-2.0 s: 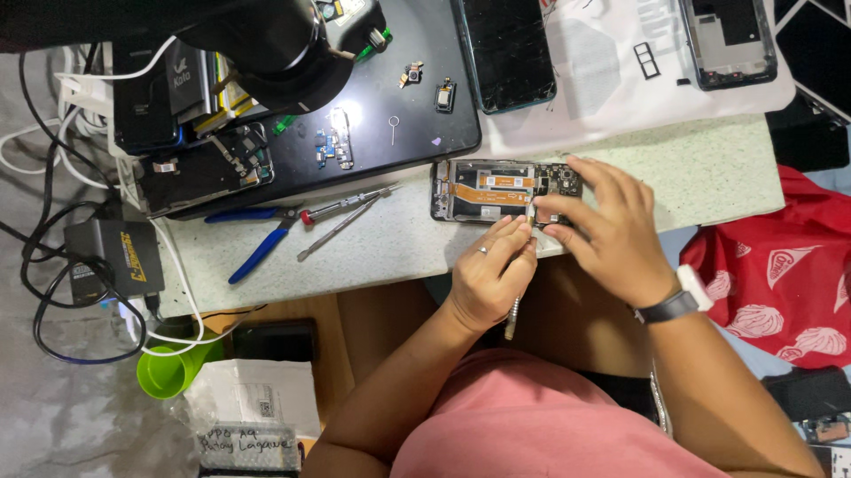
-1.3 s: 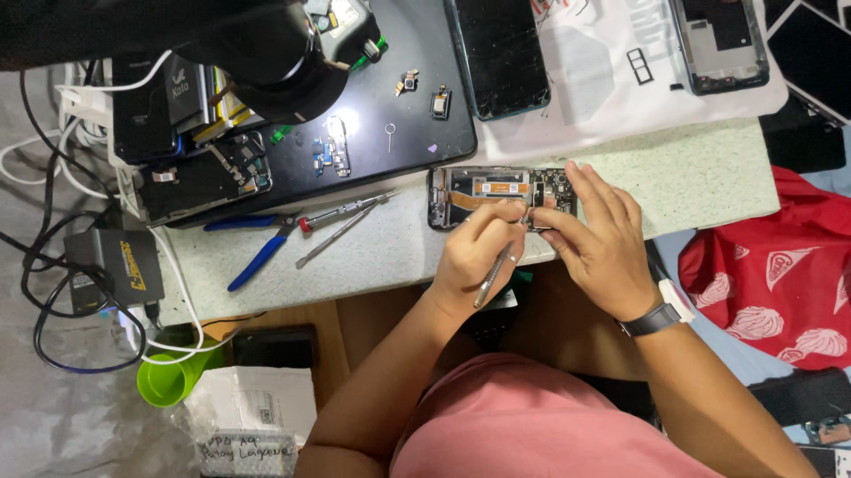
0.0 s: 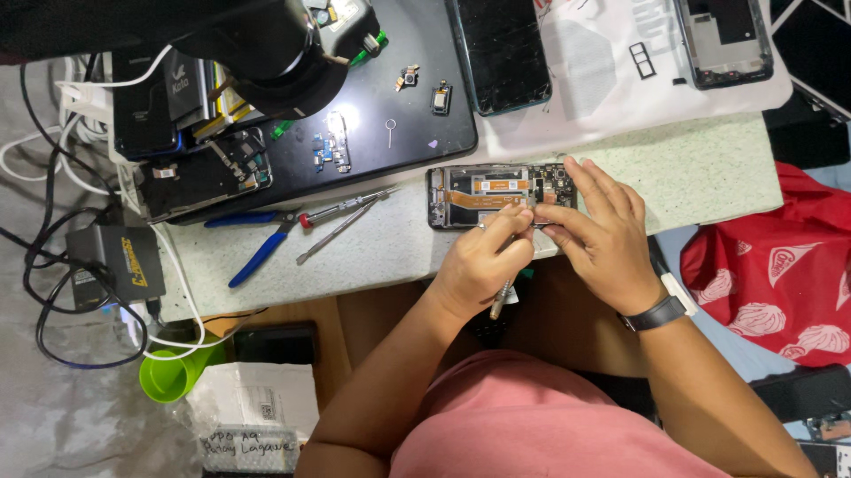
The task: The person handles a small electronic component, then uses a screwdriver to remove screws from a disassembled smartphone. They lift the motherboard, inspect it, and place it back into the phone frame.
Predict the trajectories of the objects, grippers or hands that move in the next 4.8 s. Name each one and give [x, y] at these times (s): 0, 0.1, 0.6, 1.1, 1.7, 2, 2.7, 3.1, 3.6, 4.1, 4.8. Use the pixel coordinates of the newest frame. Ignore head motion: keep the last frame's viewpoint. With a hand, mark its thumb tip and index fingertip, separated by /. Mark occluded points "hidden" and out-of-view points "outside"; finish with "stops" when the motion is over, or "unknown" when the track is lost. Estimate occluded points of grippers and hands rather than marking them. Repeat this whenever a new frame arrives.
slim metal pry tool: [507, 283] [506, 281] [513, 287] [492, 283] [409, 229] [374, 207] [358, 218] stops
left hand: [527, 242]/[518, 246] [526, 236]/[518, 242] [532, 239]/[524, 247] [514, 225]/[502, 236] [391, 249]/[401, 229] [345, 242]/[348, 212] [538, 246]/[546, 203] [527, 228]/[534, 200] [525, 230]/[524, 204] [526, 232]/[524, 209] [349, 235]/[341, 223]
right hand: [547, 231]/[541, 208] [547, 231]/[539, 209] [547, 228]/[540, 208] [546, 230]/[545, 196] [559, 233]/[538, 184] [557, 231]/[534, 187] [556, 233]/[547, 175] [554, 233]/[583, 136] [550, 232]/[562, 164] [553, 233]/[560, 170] [554, 233]/[551, 192]

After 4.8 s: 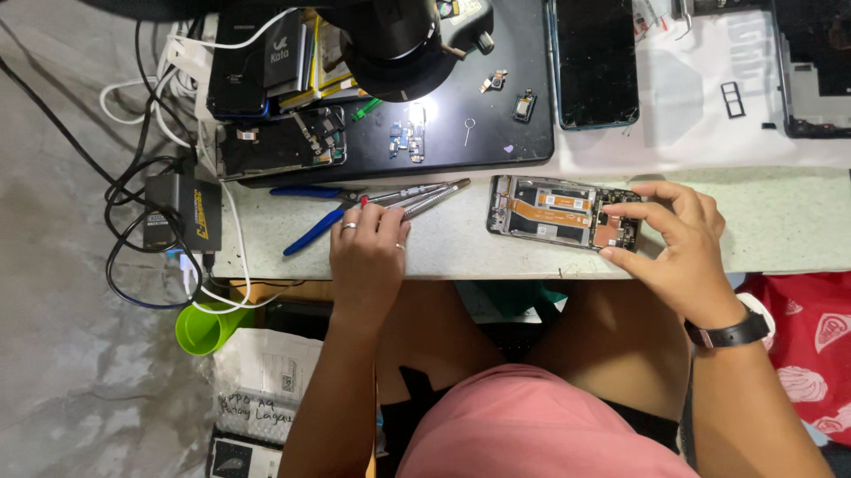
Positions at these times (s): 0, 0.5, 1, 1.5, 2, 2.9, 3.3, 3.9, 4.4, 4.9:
slim metal pry tool: [428, 200] [455, 192] [504, 232] [528, 237] [524, 239] [516, 219] [433, 200] [451, 204] stops
left hand: [406, 225]/[401, 212] [434, 219]/[434, 207] [533, 237]/[516, 225] [551, 240]/[538, 233] [548, 241]/[531, 237] [537, 222]/[520, 215] [424, 216]/[430, 186] [437, 215]/[435, 194] [537, 246]/[552, 234] [539, 229]/[555, 210]
right hand: [605, 257]/[610, 216] [603, 260]/[611, 214] [607, 261]/[611, 209] [605, 261]/[620, 196] [605, 261]/[621, 198] [607, 261]/[616, 208] [626, 249]/[624, 227] [646, 247]/[641, 227] [645, 234]/[657, 223] [642, 245]/[638, 234]

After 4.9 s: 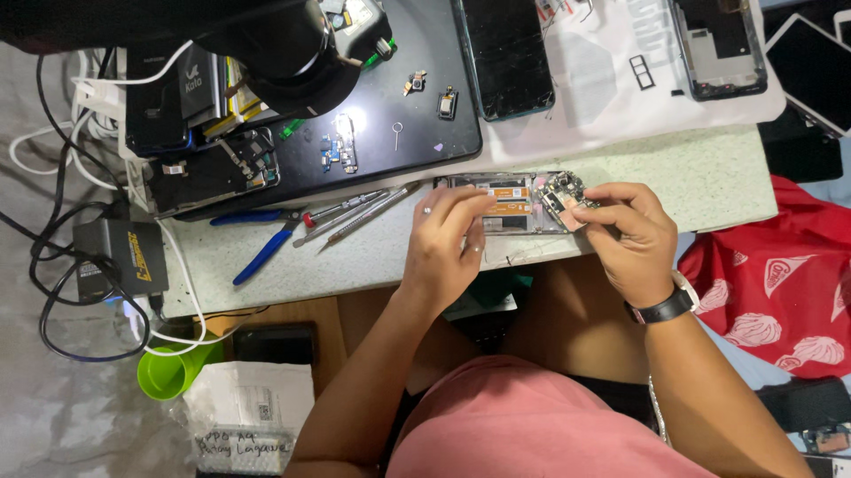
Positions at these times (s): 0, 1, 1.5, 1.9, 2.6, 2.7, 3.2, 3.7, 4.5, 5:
smartphone motherboard: [565, 200] [569, 208] [573, 202] [461, 186] [469, 158] [502, 137] [545, 112] [550, 124] [560, 126] [553, 117]
thin antenna cable: [526, 247] [526, 247] [526, 247] hidden hidden hidden [603, 85] [599, 101] [608, 109] [609, 103]
left hand: [481, 221]/[491, 201] [563, 179]/[561, 173] [566, 171]/[564, 167] [423, 175]/[431, 170] [441, 187]/[441, 176] [467, 171]/[469, 159] [497, 150]/[500, 134] [514, 161]/[524, 134] [477, 144]/[481, 131] [423, 77]/[425, 69]
right hand: [587, 221]/[579, 210] [589, 227]/[582, 222] [585, 226]/[604, 182] [583, 209]/[602, 183] [586, 180]/[595, 157] [568, 165]/[557, 138] [557, 117]/[550, 111] [551, 130]/[550, 117] [568, 134]/[566, 128] [563, 136]/[560, 136]

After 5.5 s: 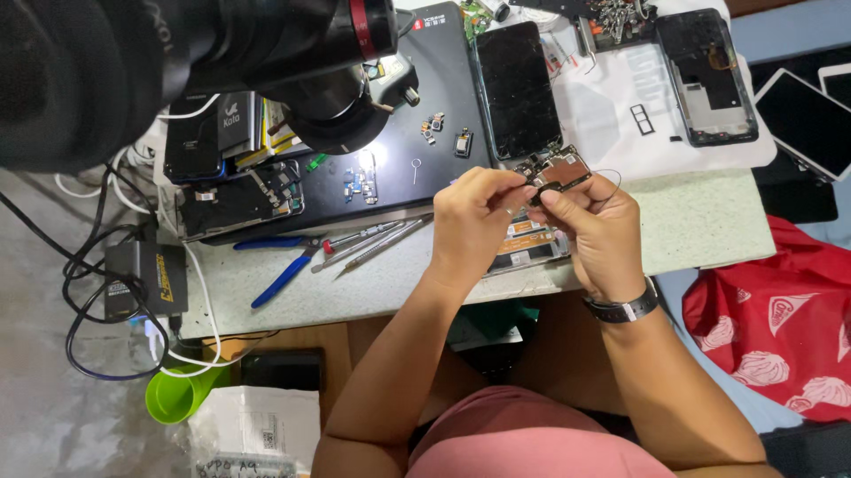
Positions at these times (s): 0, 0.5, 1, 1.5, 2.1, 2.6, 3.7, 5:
smartphone motherboard: [555, 173] [551, 174] [569, 149] [561, 153] [558, 170] [576, 157] [538, 179] [519, 179]
thin antenna cable: [612, 173] [608, 174] [621, 158] [617, 164] [624, 186] hidden [600, 191] [554, 192]
left hand: [531, 189]/[518, 182] [516, 192]/[513, 183] [444, 132]/[443, 128] [517, 172]/[519, 168] [529, 187]/[522, 179] [464, 140]/[466, 137] [518, 203]/[515, 180] [505, 192]/[497, 165]
right hand: [549, 193]/[552, 186] [542, 190]/[549, 175] [572, 170]/[573, 163] [563, 175]/[562, 162] [553, 192]/[562, 178] [571, 181]/[576, 162] [577, 182]/[543, 183] [565, 189]/[557, 187]

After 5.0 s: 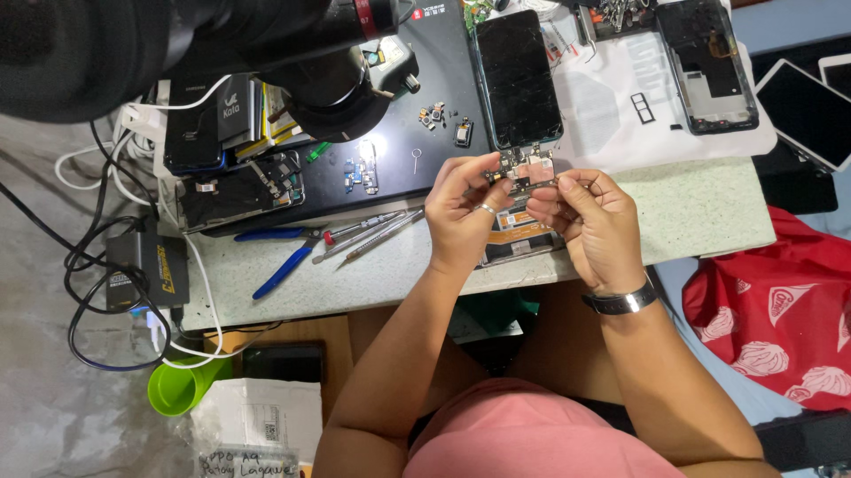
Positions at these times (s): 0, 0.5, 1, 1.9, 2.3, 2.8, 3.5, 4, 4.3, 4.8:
smartphone motherboard: [523, 170] [516, 170] [508, 163] [504, 162] [505, 161] [523, 169] [528, 172] [519, 178] [533, 187] [551, 166]
thin antenna cable: [558, 183] [549, 183] hidden hidden hidden [586, 103] stops
left hand: [509, 184]/[500, 156] [507, 186]/[496, 167] [492, 179]/[473, 154] [495, 177]/[478, 155] [488, 172]/[472, 144] [499, 180]/[492, 150] [498, 182]/[496, 163] [503, 191]/[495, 163] [504, 193]/[502, 162] [446, 115]/[447, 97]
right hand: [569, 180]/[561, 178] [566, 184]/[559, 187] [626, 169]/[618, 169] [564, 76]/[587, 66] [585, 104]/[595, 90] [550, 177]/[545, 160] [546, 210]/[538, 197] [531, 211]/[534, 193] [536, 207]/[543, 193] [564, 190]/[573, 167]

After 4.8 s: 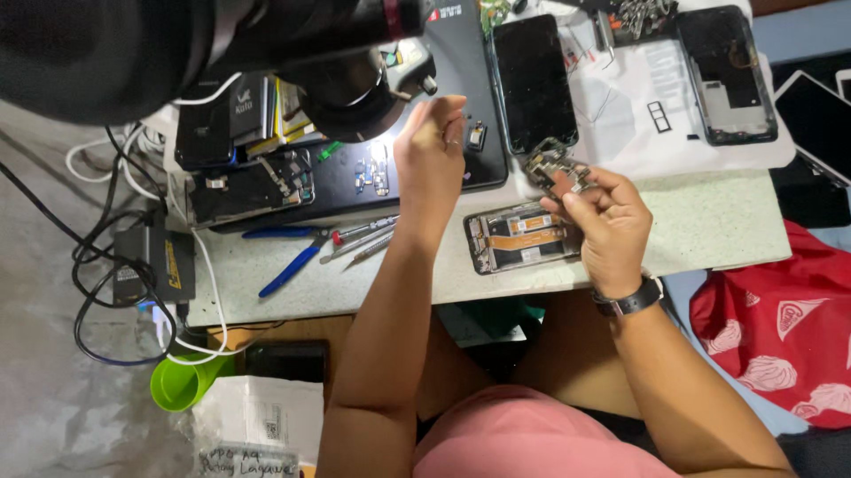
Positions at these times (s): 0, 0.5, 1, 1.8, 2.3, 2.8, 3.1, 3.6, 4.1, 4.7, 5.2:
smartphone motherboard: [558, 171] [557, 171] [558, 174] [535, 201] [535, 210] [541, 204] stops
small black speaker module: [476, 135] [481, 134] [490, 149] [487, 155] [487, 155] [424, 164] [388, 169] hidden hidden hidden [354, 172]
left hand: [455, 117]/[457, 99] [466, 140]/[478, 128] [489, 177]/[492, 160] [511, 212]/[505, 183] [508, 211]/[508, 186] [487, 195]/[492, 173] [391, 172]/[387, 168] [352, 183]/[338, 168] [364, 182]/[356, 171] [361, 169]/[346, 153] [491, 214]/[481, 182]
right hand: [571, 196]/[581, 173] [572, 193]/[581, 172] [573, 195]/[582, 174] [559, 210]/[554, 186] [556, 208]/[552, 191] [570, 203]/[566, 188] [572, 200]/[571, 187] [571, 200]/[569, 187] stops

